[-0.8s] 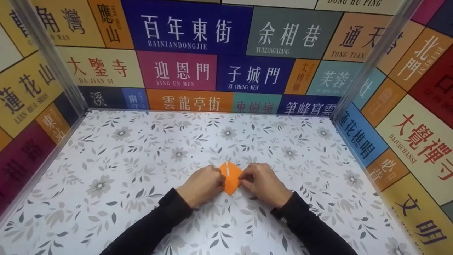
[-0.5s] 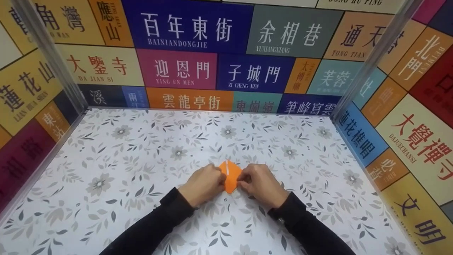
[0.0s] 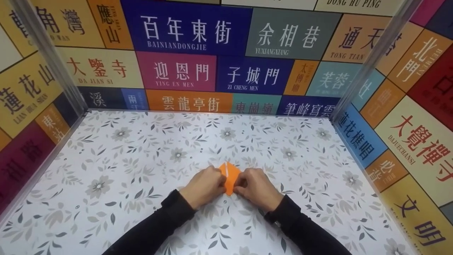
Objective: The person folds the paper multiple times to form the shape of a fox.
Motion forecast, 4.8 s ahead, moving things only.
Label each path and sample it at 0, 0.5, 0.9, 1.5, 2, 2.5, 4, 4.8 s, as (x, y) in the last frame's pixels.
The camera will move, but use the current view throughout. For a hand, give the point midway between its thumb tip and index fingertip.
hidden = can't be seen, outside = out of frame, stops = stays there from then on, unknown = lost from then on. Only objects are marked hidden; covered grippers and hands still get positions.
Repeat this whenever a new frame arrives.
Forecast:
right hand: (238, 185) (236, 187) (236, 187) (240, 182) (242, 180) (251, 170) (236, 181) (237, 182)

